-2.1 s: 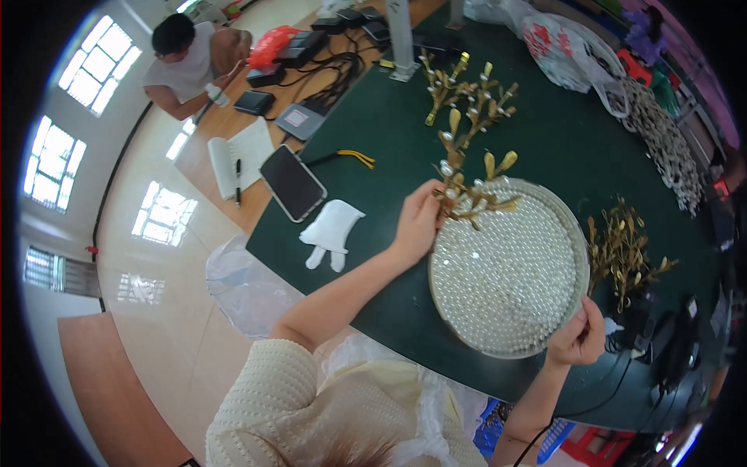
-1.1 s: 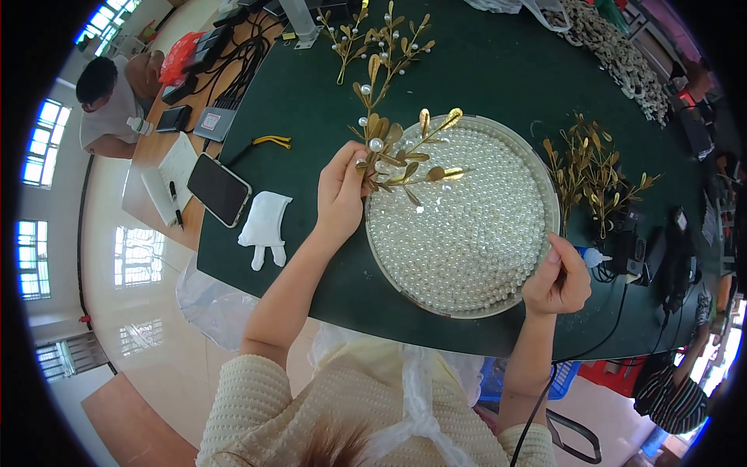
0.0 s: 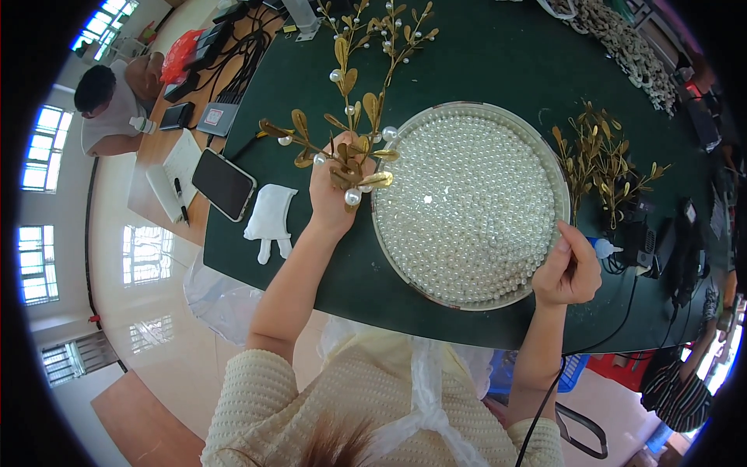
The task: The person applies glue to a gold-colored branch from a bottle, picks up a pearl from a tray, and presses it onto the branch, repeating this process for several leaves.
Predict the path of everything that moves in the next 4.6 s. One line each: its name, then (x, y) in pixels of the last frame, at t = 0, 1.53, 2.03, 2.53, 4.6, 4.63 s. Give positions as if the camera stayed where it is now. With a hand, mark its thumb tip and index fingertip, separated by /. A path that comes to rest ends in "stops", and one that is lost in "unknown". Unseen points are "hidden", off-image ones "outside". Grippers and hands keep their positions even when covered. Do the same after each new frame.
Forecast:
gold leafy branch with pearls: (348, 140) (354, 176) (345, 191) (314, 202) (334, 226) (332, 222)
left hand: (336, 154)/(354, 144) (343, 155)/(361, 177) (346, 160)/(358, 190) (339, 168)/(346, 202) (370, 205)/(363, 232) (368, 201)/(362, 230)

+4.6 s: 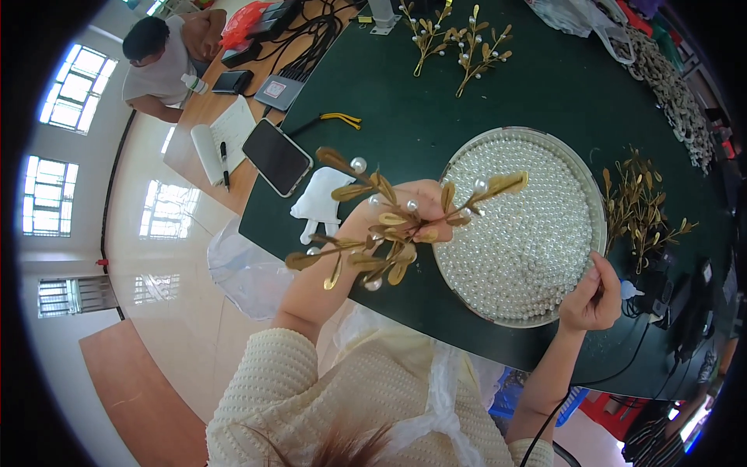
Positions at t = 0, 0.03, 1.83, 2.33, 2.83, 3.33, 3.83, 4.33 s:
gold leafy branch with pearls: (394, 222) (394, 218) hidden (434, 139) (426, 143) (407, 168) (397, 163) (376, 156)

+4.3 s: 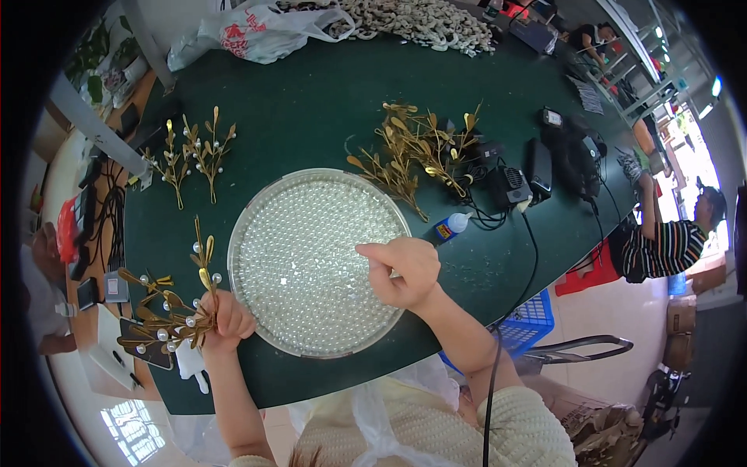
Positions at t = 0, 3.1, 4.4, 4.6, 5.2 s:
gold leafy branch with pearls: (177, 309) (169, 303) (188, 294) stops
left hand: (204, 296)/(219, 330) (202, 290)/(217, 323) (202, 294)/(223, 323) (210, 288)/(224, 324) (212, 284)/(224, 322)

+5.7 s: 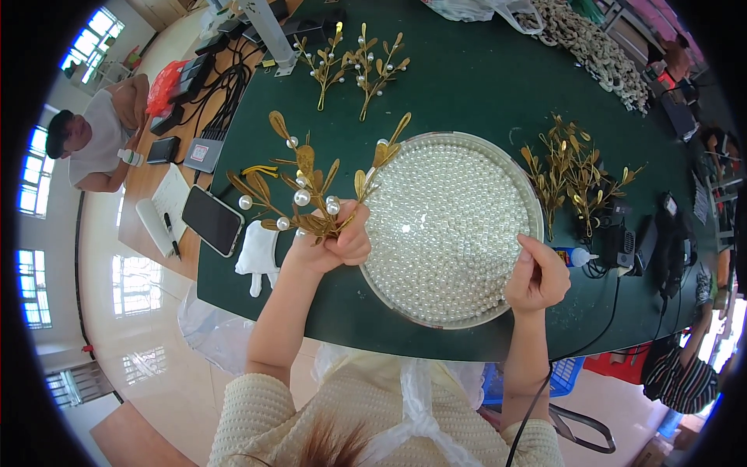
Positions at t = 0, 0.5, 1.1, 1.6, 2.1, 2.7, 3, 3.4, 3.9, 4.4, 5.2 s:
gold leafy branch with pearls: (312, 189) (322, 190) (334, 190) (337, 187) (340, 182) (342, 178) (341, 176) (315, 183) (341, 195) (395, 82) (418, 78)
left hand: (344, 199)/(335, 242) (347, 198)/(336, 242) (348, 202)/(344, 240) (350, 195)/(344, 240) (347, 199)/(347, 238) (349, 200)/(348, 236) (349, 191)/(348, 233) (345, 197)/(333, 240) (350, 197)/(346, 241) (378, 119)/(388, 135) (401, 87)/(398, 92)

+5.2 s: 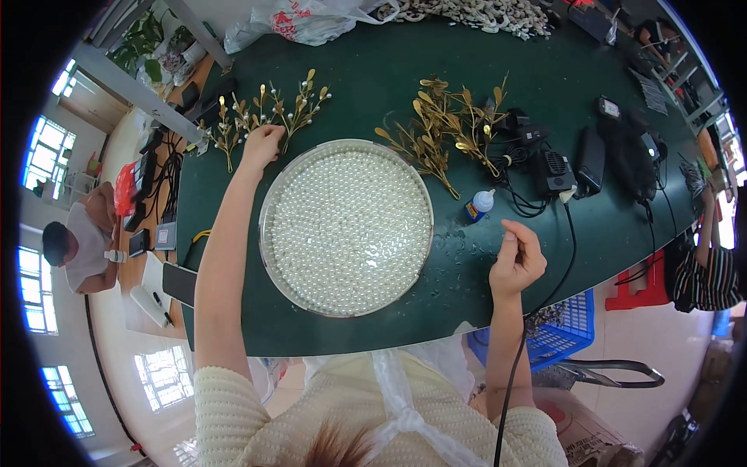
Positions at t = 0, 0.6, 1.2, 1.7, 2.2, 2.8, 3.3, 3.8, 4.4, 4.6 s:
bare gold leafy branch: (480, 131) (480, 131) (497, 114) (335, 179) (298, 199) (263, 183) (271, 193) (295, 195) (310, 198) (324, 198)
small blue glue bottle: (480, 205) (480, 205) (480, 205) (480, 205) (480, 205) (487, 205) (417, 191) (375, 223) (367, 262) (361, 264)
left hand: (282, 128)/(284, 133) outside (247, 353)/(281, 352) (331, 265)/(354, 227) (302, 253)/(302, 240) (273, 239)/(276, 230) (280, 239)/(284, 235) (292, 244)/(296, 240) (300, 246)/(301, 243) (308, 254)/(308, 245)
right hand: (512, 230)/(508, 223) (529, 144)/(532, 132) (501, 104)/(507, 105) (359, 174)/(366, 169) (348, 218)/(347, 187) (484, 220)/(506, 193) (431, 213)/(431, 194) (388, 232)/(406, 237) (376, 267)/(398, 261) (368, 271)/(392, 265)

